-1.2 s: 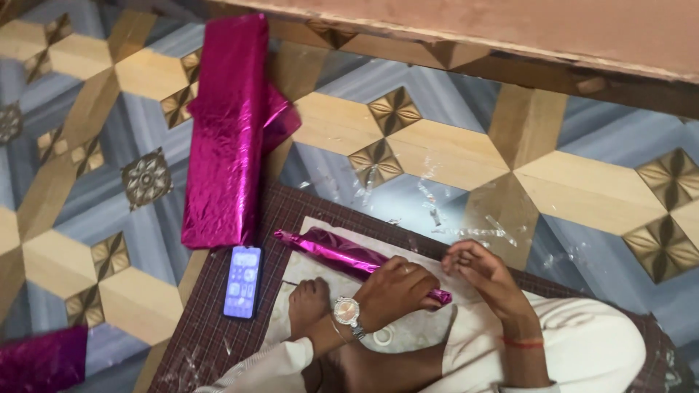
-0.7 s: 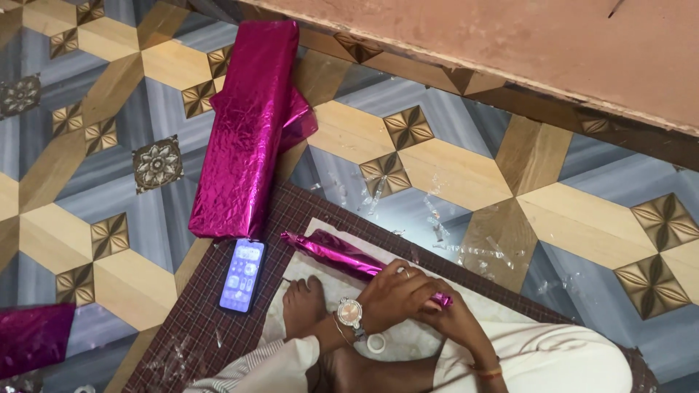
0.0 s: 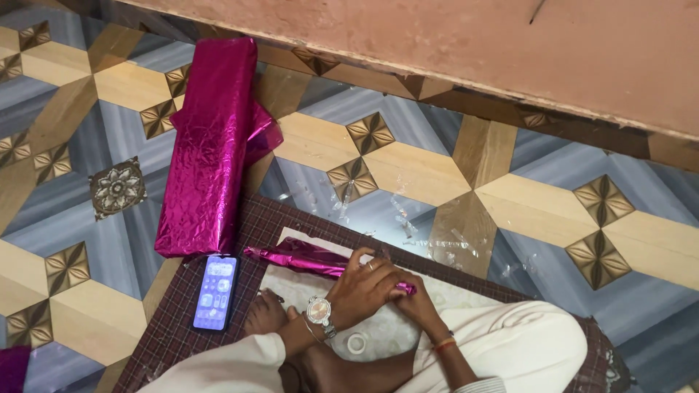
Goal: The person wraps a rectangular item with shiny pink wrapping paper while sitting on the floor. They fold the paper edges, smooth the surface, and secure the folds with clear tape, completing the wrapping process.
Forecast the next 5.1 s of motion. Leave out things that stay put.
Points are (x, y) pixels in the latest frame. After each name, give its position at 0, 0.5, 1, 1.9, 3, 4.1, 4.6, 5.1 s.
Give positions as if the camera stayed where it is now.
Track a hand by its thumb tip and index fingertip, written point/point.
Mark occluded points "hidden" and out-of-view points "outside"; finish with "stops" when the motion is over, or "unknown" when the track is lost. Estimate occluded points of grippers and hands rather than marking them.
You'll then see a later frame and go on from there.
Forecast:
flat gift wrapped in shiny pink paper: (325, 265) (340, 267) (376, 223) (355, 261) (360, 255) stops
left hand: (402, 299)/(402, 277) (347, 289)/(349, 265) (293, 291)/(274, 268) (285, 291)/(299, 280) (309, 258)/(301, 272) (347, 243)/(345, 219) (338, 248)/(330, 220) (354, 244)/(355, 221)
right hand: (386, 293)/(388, 282) (392, 286)/(391, 263) (385, 275)/(391, 264) (398, 283)/(398, 265) (411, 251)/(420, 263) (347, 244)/(352, 219) (419, 252)/(443, 242) (358, 240)/(364, 218)

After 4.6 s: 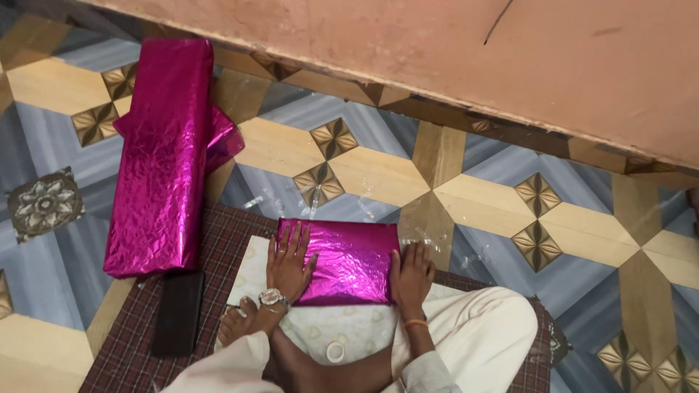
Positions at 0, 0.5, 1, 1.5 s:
left hand: (315, 254)/(306, 226) (331, 249)/(330, 225) (327, 257)/(312, 228) (276, 238)/(273, 221)
right hand: (394, 251)/(413, 239) (335, 244)/(339, 222) (369, 252)/(387, 232) (418, 242)/(411, 237)

